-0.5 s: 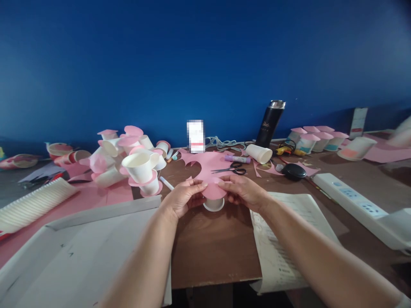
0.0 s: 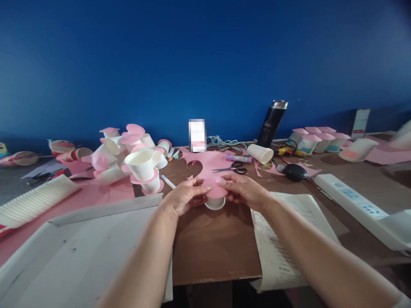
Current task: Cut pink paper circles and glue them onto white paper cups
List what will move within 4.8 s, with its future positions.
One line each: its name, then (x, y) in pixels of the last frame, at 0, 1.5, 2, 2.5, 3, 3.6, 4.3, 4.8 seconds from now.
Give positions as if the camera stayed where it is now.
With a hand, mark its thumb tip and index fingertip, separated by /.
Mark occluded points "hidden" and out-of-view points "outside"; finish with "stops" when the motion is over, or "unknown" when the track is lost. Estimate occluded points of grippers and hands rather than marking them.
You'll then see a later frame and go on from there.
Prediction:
left hand: (212, 187)/(207, 180) (214, 189)/(204, 173) (215, 188)/(213, 175) (215, 189)/(213, 176) (215, 189)/(213, 177) (214, 188)/(212, 177) (205, 175)/(203, 168) (209, 181)/(206, 174)
right hand: (219, 182)/(218, 186) (218, 189)/(220, 169) (219, 189)/(212, 176) (218, 189)/(212, 177) (217, 189)/(213, 177) (218, 189)/(212, 177) (227, 170)/(225, 164) (221, 179)/(219, 172)

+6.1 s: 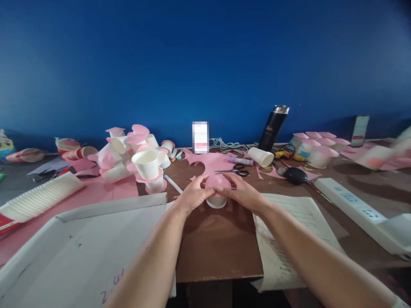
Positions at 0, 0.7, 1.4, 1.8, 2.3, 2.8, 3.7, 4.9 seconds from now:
pink paper circle: (218, 183) (220, 184) (218, 182) (217, 182) (217, 183) (215, 183) (219, 179) (229, 184)
left hand: (218, 187)/(210, 174) (219, 184)/(216, 168) (216, 184)/(215, 170) (216, 184)/(214, 169) (214, 181)/(206, 164) (217, 196)/(200, 163) (210, 182)/(204, 155) (215, 179)/(209, 163)
right hand: (216, 187)/(219, 172) (215, 198)/(219, 168) (215, 191)/(219, 173) (215, 191)/(219, 174) (219, 185)/(223, 168) (243, 163)/(233, 163) (234, 172)/(227, 164) (232, 172)/(224, 169)

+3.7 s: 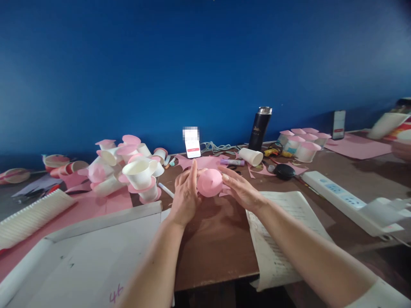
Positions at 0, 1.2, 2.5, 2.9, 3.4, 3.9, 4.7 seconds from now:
pink paper circle: (209, 182) (220, 186) (213, 192) (212, 190) (210, 186) (211, 180) (212, 180)
left hand: (202, 186)/(193, 160) (206, 182)/(201, 168) (207, 180)/(205, 175) (205, 180)/(206, 176) (203, 177)/(208, 178) (209, 184)/(208, 180) (211, 185)/(208, 175)
right hand: (223, 174)/(218, 167) (221, 174)/(215, 172) (217, 180)/(214, 175) (217, 180)/(214, 175) (215, 185)/(209, 176) (216, 182)/(209, 176) (213, 185)/(208, 179)

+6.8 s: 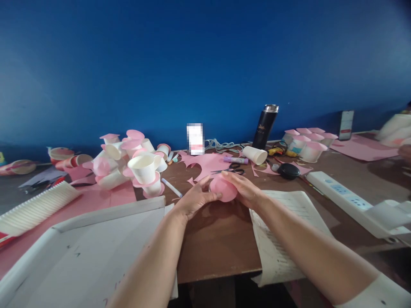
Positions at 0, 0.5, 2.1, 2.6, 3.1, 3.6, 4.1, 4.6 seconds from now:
pink paper circle: (224, 188) (226, 178) (51, 176) (79, 181) stops
white paper cup under pink circle: hidden (214, 183) (67, 186) (86, 188) (87, 190) stops
white paper cup with pink base: (143, 170) (143, 170) (143, 170) (143, 170) (143, 170) (145, 165) (160, 160) (189, 174)
left hand: (223, 196)/(222, 175) (222, 191)/(212, 170) (75, 184)/(57, 193) (100, 188)/(75, 193) unknown
right hand: (222, 173)/(217, 176) (226, 167)/(219, 169) (214, 180)/(211, 187) (213, 181)/(210, 188) (212, 182)/(210, 191) (211, 186)/(214, 197) (212, 185)/(212, 194) (227, 168)/(225, 172)

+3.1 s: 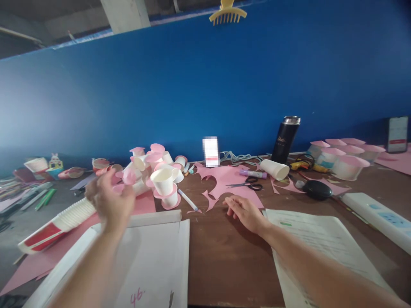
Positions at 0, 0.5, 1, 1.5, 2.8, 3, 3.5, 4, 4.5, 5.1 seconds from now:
white paper cup with pink base: (163, 182) (165, 178) (179, 174) (204, 187) (203, 188) (205, 191) (213, 194) (201, 185) (199, 187) (217, 195)
pink paper sheet with cutouts: (230, 182) (230, 182) (230, 182) (232, 181) (230, 219) (233, 218) stops
black-handled scissors: (246, 184) (246, 184) (246, 184) (246, 184) (246, 184) (246, 184) (255, 199) (262, 199) stops
purple glue stick: (255, 174) (255, 174) (255, 174) (255, 174) (255, 174) (255, 174) (255, 174) (248, 173) (246, 164) (247, 178)
right hand: (228, 198)/(225, 206) (226, 202)/(229, 213) (227, 201)/(228, 210) (244, 185)/(241, 188) (240, 194)/(237, 196) (247, 195)/(239, 188) (261, 193)/(269, 197) (250, 177)/(252, 173) (247, 172)/(248, 165) (246, 180)/(247, 174)

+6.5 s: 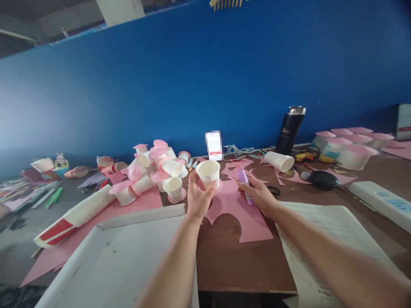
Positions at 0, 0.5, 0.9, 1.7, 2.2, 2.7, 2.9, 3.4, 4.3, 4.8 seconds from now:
white paper cup with pink base: (209, 175) (192, 166) (134, 186) (145, 190) stops
purple glue stick: (245, 185) (241, 185) (238, 186) (237, 185) (242, 180) (258, 168) (261, 165) (259, 177) stops
white pen with blue cap: (190, 188) (190, 188) (190, 188) (190, 188) (190, 188) (190, 188) (190, 188) (191, 188) (228, 178) (235, 178)
left hand: (215, 181)/(203, 168) (200, 174)/(183, 165) (143, 188)/(127, 190) (148, 198)/(133, 191) (199, 191)/(203, 186) (199, 181)/(198, 178) (199, 189)/(194, 185) (200, 197)/(198, 195) (229, 187)/(227, 184) (188, 175)/(187, 171)
right hand: (238, 182)/(238, 185) (235, 185)/(241, 193) (234, 188)/(239, 193) (234, 189)/(238, 192) (237, 183)/(240, 190) (250, 171)/(251, 169) (254, 170)/(256, 166) (264, 180)/(257, 170) (231, 185)/(228, 190) (233, 185)/(240, 197)

